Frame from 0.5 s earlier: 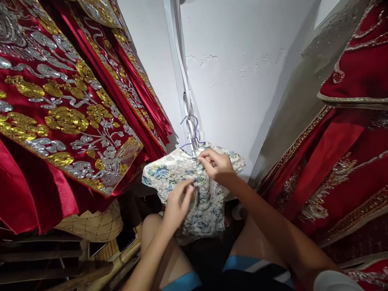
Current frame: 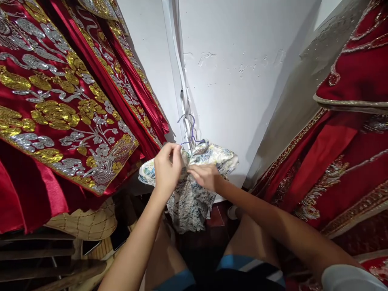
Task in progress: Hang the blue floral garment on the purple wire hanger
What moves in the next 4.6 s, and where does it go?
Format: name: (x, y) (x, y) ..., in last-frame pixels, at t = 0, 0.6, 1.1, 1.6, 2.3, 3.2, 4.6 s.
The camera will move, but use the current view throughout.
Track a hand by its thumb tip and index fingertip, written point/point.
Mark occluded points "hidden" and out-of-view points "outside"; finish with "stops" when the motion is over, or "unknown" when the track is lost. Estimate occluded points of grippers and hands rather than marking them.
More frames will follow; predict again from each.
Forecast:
blue floral garment: (188, 184) (202, 187) (232, 199) (215, 225) (182, 201) (181, 198) (202, 189)
purple wire hanger: (192, 144) (192, 144) (192, 144) (192, 144) (192, 144) (193, 156) (194, 145)
left hand: (176, 147)/(179, 153) (168, 194)/(167, 197) (218, 212)/(223, 220) (198, 223)/(200, 203) (148, 195)/(151, 195) (152, 182)/(151, 186) (166, 157)/(165, 160)
right hand: (190, 174)/(187, 176) (209, 204)/(208, 209) (221, 197)/(213, 210) (205, 221)/(203, 215) (199, 169)/(196, 169) (208, 175)/(208, 179) (243, 152)/(231, 161)

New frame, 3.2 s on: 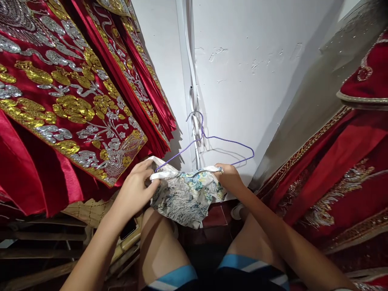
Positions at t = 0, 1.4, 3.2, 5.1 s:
blue floral garment: (187, 194) (208, 186) (188, 189) (197, 176)
purple wire hanger: (201, 152) (202, 142) (198, 143) (198, 143)
left hand: (160, 176)/(159, 181) (173, 153)/(173, 156) (191, 211)/(192, 204) (172, 140)/(173, 146)
right hand: (214, 173)/(214, 176) (253, 151)/(239, 160) (207, 207)/(209, 212) (194, 185)/(198, 192)

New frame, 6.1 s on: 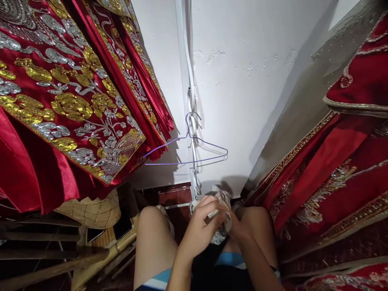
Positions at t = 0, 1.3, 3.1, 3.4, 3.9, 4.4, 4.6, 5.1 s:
blue floral garment: (219, 209) (189, 196) (203, 186) (181, 213) (179, 219) (192, 188) (194, 193) (178, 191)
purple wire hanger: (188, 148) (199, 151) (190, 138) (138, 167) (156, 201) (184, 146) (189, 150) (195, 147)
left hand: (221, 210)/(225, 213) (164, 172)/(164, 176) (161, 160)/(163, 157) (148, 156)/(157, 167) (170, 173)/(182, 170) (173, 203)/(171, 196) (167, 207)/(167, 202) (176, 212)/(175, 206)
right hand: (217, 197)/(207, 207) (207, 172)/(209, 176) (238, 147)/(232, 145) (213, 231)/(190, 206) (221, 174)/(221, 184) (245, 153)/(236, 158) (250, 168)/(243, 174) (195, 202)/(196, 212)

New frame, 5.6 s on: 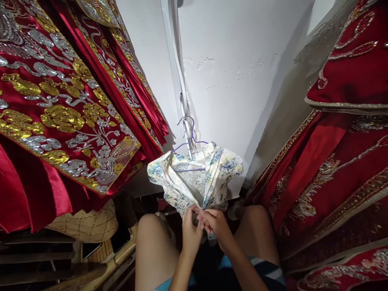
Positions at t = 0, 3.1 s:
blue floral garment: (195, 182) (193, 205)
left hand: (200, 217)/(199, 211) (158, 209)/(154, 222)
right hand: (199, 209)/(199, 221) (200, 166)/(198, 166)

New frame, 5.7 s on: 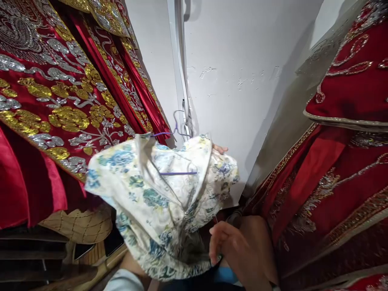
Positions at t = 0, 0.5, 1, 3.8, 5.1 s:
blue floral garment: hidden (181, 202) (174, 201) (203, 232) (187, 201)
purple wire hanger: hidden hidden (186, 156) (186, 156) (194, 161)
right hand: (235, 239)/(212, 235) (202, 228)/(211, 234) (202, 231)/(204, 238) (197, 236)/(196, 231) (205, 180)/(205, 183)

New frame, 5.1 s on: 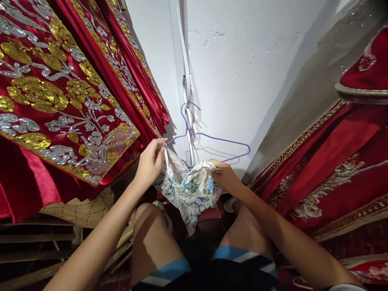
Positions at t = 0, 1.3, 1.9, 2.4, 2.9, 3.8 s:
blue floral garment: (189, 190) (197, 188) (167, 228) (193, 199) (193, 187) (178, 189)
purple wire hanger: (198, 148) (186, 138) (134, 171) (207, 151) (189, 146) (191, 146)
left hand: (164, 152)/(169, 148) (163, 153)/(160, 154) (142, 137)/(157, 155) (179, 166)/(189, 162) (173, 217)/(177, 201) (184, 219)/(178, 205)
right hand: (208, 169)/(208, 172) (234, 155)/(230, 153) (212, 179)/(202, 162) (265, 154)/(259, 157) (255, 166)/(245, 167) (198, 204)/(201, 207)

